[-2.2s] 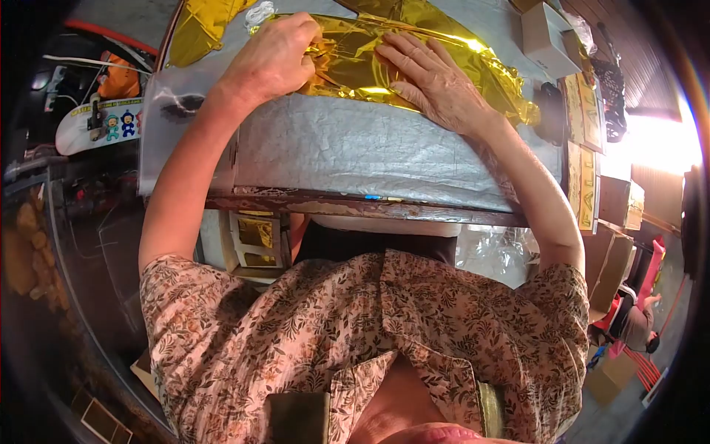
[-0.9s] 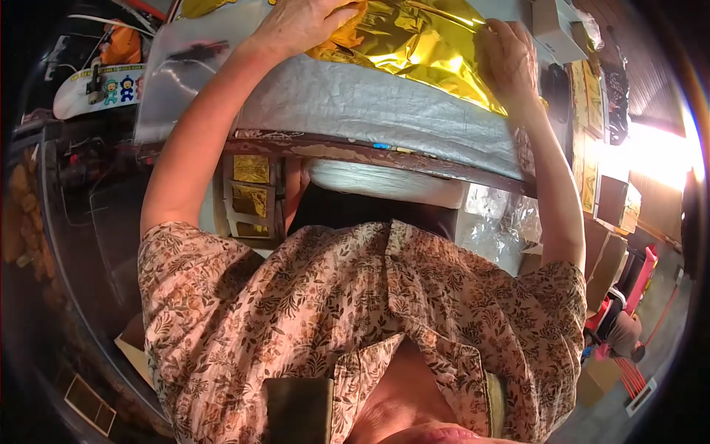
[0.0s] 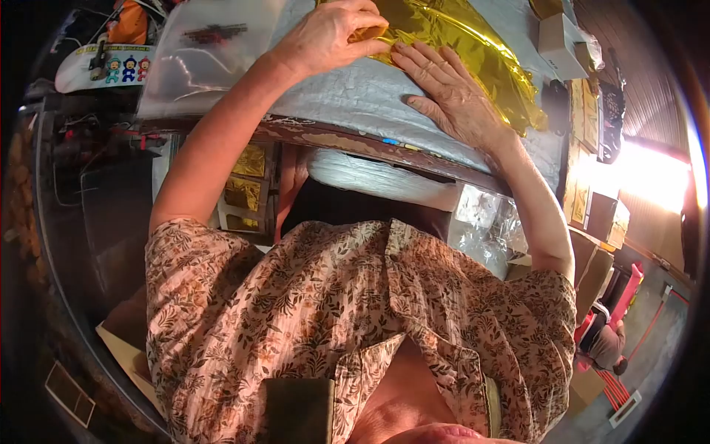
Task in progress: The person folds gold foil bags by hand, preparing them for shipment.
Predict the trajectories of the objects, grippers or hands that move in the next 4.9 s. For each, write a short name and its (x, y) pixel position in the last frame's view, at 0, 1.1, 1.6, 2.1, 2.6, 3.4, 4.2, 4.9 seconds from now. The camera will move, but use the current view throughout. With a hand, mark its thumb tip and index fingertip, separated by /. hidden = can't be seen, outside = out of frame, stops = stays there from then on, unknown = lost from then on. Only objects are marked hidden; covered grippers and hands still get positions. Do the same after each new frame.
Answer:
gold foil bag: (438, 39) (448, 48) (441, 41) (441, 24) (439, 19) (424, 30) (419, 30) (427, 34)
left hand: (385, 40)/(386, 24) (378, 48)/(381, 9) (371, 28)/outside (399, 54)/(399, 12) (397, 17)/(400, 0) (391, 19)/outside (377, 12)/outside (371, 11)/outside

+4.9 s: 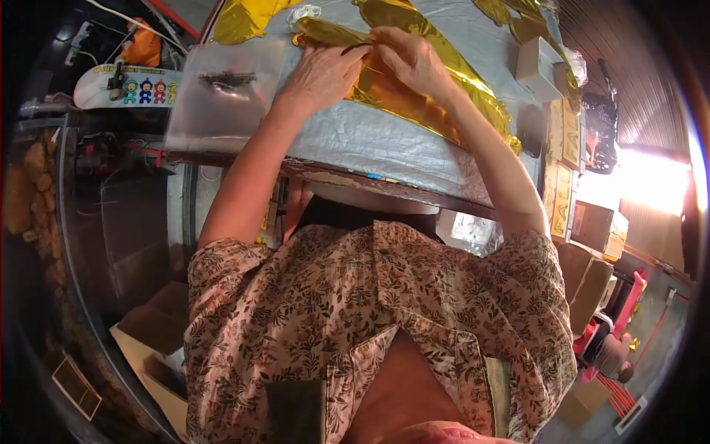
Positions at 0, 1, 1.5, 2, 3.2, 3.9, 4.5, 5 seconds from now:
left hand: (358, 62)/(364, 48) (355, 48)/(365, 37) (360, 46)/(365, 40) (369, 51)/(378, 40) (367, 55)/(378, 46) (380, 65)/(378, 47) (380, 66)/(377, 48) (364, 66)/(366, 57)
right hand: (380, 48)/(376, 32) (378, 71)/(373, 55) (379, 72)/(373, 54) (377, 105)/(370, 76) (383, 146)/(372, 105) (435, 35)/(441, 17) (419, 19)/(427, 18) (409, 63)/(403, 52)

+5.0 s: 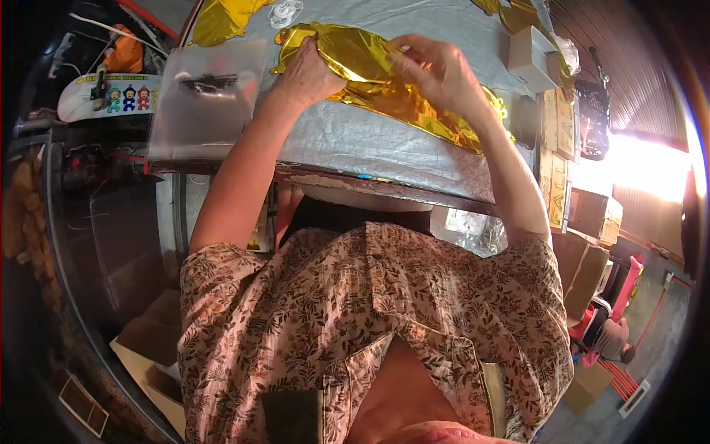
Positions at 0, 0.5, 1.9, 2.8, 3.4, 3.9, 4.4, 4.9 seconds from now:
gold foil bag: (394, 80) (393, 79) (400, 87) (409, 90) (408, 88) (412, 87) (412, 87) (408, 92)
left hand: (350, 61)/(352, 51) (352, 62)/(359, 39) (379, 54)/(382, 41) (388, 69)/(384, 49) (389, 71)/(385, 46) (393, 73)/(387, 45) (388, 73)/(386, 46) (398, 78)/(407, 51)
right hand: (398, 57)/(391, 45) (393, 65)/(375, 39) (377, 107)/(375, 68) (439, 111)/(447, 77) (487, 93)/(491, 89) (431, 111)/(446, 74) (449, 112)/(473, 80) (461, 136)/(487, 111)

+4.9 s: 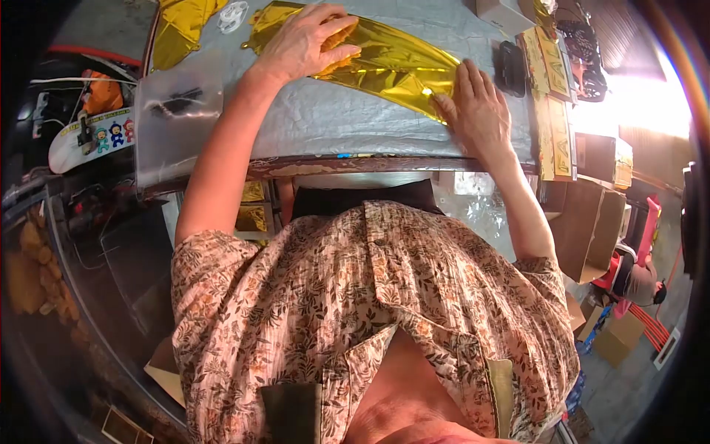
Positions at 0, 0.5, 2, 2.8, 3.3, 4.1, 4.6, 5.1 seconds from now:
gold foil bag: (372, 60) (394, 69) (402, 57) (390, 44) (384, 47) (384, 51) stops
left hand: (356, 48)/(358, 19) (370, 45)/(380, 18) outside/(328, 2) (355, 2)/outside (357, 24)/(352, 9) outside outside outside
right hand: (439, 94)/(462, 61) (409, 61)/(389, 40) (428, 48)/(418, 20) (417, 36)/(417, 11) (407, 37)/(405, 12) (405, 37)/(405, 13) stops

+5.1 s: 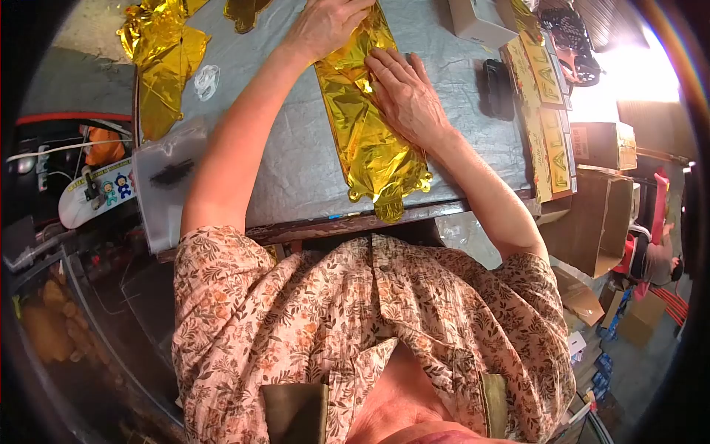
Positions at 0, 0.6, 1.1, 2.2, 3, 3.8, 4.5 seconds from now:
left hand: (368, 18)/(372, 7) (377, 21)/(378, 13) (383, 27)/(376, 17) (351, 13)/(352, 1) (316, 74)/(332, 57) (302, 93)/(320, 73) (330, 99)/(353, 69)
right hand: (378, 85)/(372, 58) (376, 86)/(372, 59) (373, 88)/(368, 56) (400, 72)/(385, 60) (404, 71)/(386, 60) (409, 69)/(397, 61) (415, 72)/(396, 61)

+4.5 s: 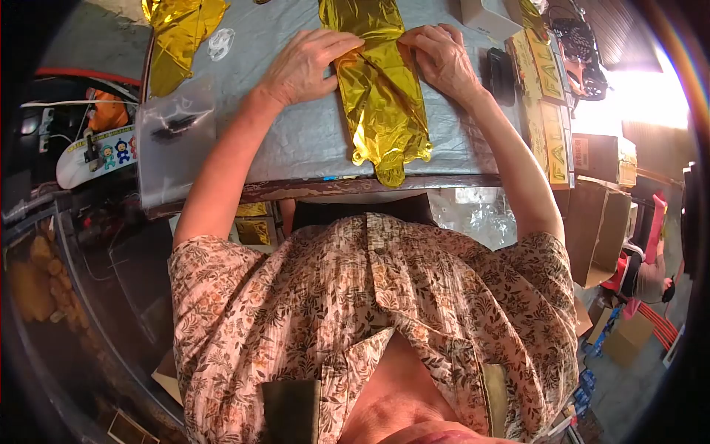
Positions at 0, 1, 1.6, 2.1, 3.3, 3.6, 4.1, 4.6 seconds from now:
gold foil bag: (375, 67) (379, 61) (375, 66) (373, 65) (359, 14) (363, 13) stops
left hand: (337, 67)/(363, 40) (331, 59)/(334, 38) (327, 58)/(330, 46) (332, 54)/(340, 42) (333, 41)/(322, 44) (336, 39)/(324, 41) (338, 42)/(323, 46) (337, 46)/(320, 51)
right hand: (421, 50)/(404, 38) (406, 41)/(403, 30) (409, 44)/(403, 37) (411, 46)/(404, 38) (401, 37)/(402, 33) (405, 41)/(411, 42) (405, 41)/(411, 41) (401, 47)/(415, 48)

